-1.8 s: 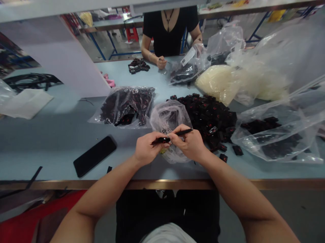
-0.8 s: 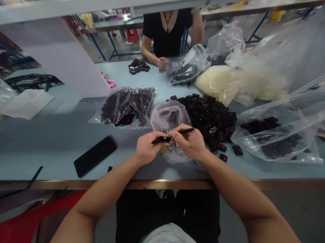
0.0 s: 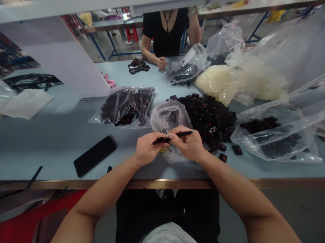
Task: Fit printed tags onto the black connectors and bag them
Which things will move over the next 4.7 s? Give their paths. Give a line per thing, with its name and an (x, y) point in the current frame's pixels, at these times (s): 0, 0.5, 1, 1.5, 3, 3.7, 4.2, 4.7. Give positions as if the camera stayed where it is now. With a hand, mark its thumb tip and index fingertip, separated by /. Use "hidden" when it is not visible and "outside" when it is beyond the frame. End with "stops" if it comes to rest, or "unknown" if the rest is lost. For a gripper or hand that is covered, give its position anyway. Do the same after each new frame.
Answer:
black pen-shaped tool: (183, 134) (182, 136) (183, 135) (190, 129) hidden hidden hidden hidden
black plastic connector: hidden hidden hidden hidden hidden hidden (149, 123) (161, 132)
left hand: (166, 142)/(168, 138) (162, 141)/(168, 138) (166, 140)/(162, 132) (164, 135)/(158, 128) (133, 119)/(130, 109) (134, 119)/(135, 116) (149, 122)/(149, 116) (159, 133)/(158, 127)
right hand: (169, 134)/(168, 139) (168, 136)/(169, 142) (171, 131)/(166, 132) (179, 124)/(177, 125) (173, 130)/(167, 129) (172, 137)/(172, 138) (174, 138)/(172, 140) (176, 138)/(174, 139)

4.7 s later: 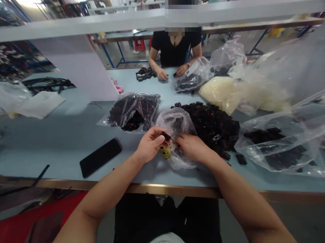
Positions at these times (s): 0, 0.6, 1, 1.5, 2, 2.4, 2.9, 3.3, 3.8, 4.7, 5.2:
black plastic connector: (166, 136) (166, 135) (166, 136) (170, 139) (170, 141) (171, 143) (167, 136) (168, 138) stops
left hand: (165, 137)/(164, 132) (164, 135)/(168, 130) (166, 138)/(164, 132) (169, 141)/(168, 134) (172, 145)/(170, 137) (173, 147)/(171, 140) (168, 139)/(166, 133) (169, 140)/(166, 134) (171, 142)/(168, 136) (168, 140)/(165, 131) (172, 144)/(168, 137)
right hand: (180, 144)/(177, 145) (181, 138)/(174, 136) (177, 134)/(176, 133) (173, 137)/(173, 137) (172, 142)/(175, 141) (172, 145)/(176, 142) (175, 143)/(175, 144) (177, 138)/(174, 139) (173, 136)/(173, 139) (180, 127)/(178, 134) (203, 116)/(187, 136)

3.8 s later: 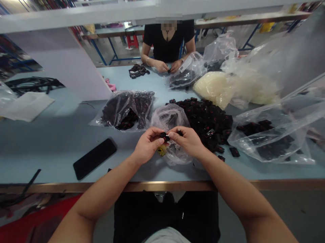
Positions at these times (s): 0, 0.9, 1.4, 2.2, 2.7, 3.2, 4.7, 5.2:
black pen-shaped tool: (179, 133) (185, 128) (185, 133) (187, 132) (186, 131) stops
right hand: (167, 133)/(168, 136) (174, 124)/(173, 131) (196, 112)/(181, 133) (174, 131)/(177, 133) (173, 132)/(176, 135) stops

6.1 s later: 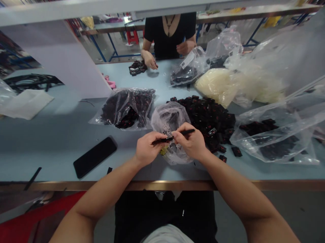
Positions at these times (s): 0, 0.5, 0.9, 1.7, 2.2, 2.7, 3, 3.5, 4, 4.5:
black pen-shaped tool: (185, 132) (183, 136) (188, 132) (197, 125) (202, 122) hidden hidden hidden hidden hidden
black plastic connector: (168, 140) (167, 140) (166, 137) (215, 108) hidden hidden hidden hidden hidden hidden
left hand: (167, 141)/(166, 138) (166, 141)/(167, 139) (165, 139)/(165, 136) (167, 138)/(163, 133) (164, 136)/(162, 133) (145, 122)/(144, 118) (135, 122)/(131, 113) (136, 122)/(135, 113) (130, 121)/(136, 113) (131, 117)/(131, 112)
right hand: (172, 132)/(177, 137) (171, 135)/(175, 139) (175, 130)/(174, 133) (210, 105)/(211, 104) (193, 115)/(191, 113) (171, 140)/(171, 138) (170, 144)/(169, 139) (172, 141)/(169, 142) (173, 139)/(169, 138) (172, 137)/(168, 137)

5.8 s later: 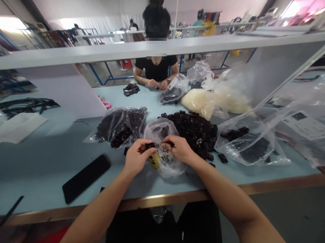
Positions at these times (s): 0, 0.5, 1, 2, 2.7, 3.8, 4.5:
black pen-shaped tool: (170, 144) (173, 144) (169, 148) (173, 145) (175, 130) (173, 138) (172, 139)
black plastic connector: (150, 146) (155, 149) (153, 148) (155, 153) (155, 140) (158, 140) (159, 143)
left hand: (154, 149)/(150, 144) (157, 152)/(155, 147) (157, 150)/(154, 145) (156, 156)/(156, 150) (157, 138)/(154, 134) (160, 143)/(159, 136) (164, 146)/(163, 139)
right hand: (164, 144)/(161, 145) (161, 145)/(160, 146) (159, 151)/(159, 153) (165, 143)/(164, 145) (164, 124)/(164, 129) (160, 139)/(162, 140) (158, 144)/(164, 144)

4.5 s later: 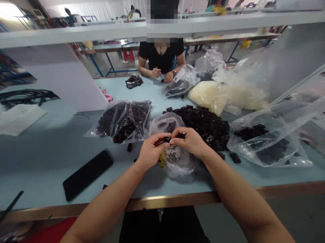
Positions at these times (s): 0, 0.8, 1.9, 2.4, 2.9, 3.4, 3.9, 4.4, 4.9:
black pen-shaped tool: (181, 136) (185, 130) (181, 134) stops
left hand: (171, 143)/(170, 135) (167, 138)/(165, 132) (168, 140)/(165, 132) (169, 141)/(167, 134) (169, 142)/(167, 134) (171, 143)/(170, 135) (168, 138)/(165, 131) stops
right hand: (166, 141)/(171, 141) (171, 131)/(171, 130) (167, 138)/(169, 136) (167, 140)/(171, 138) (168, 139)/(171, 139) (167, 141)/(171, 139) (168, 138)/(172, 138) stops

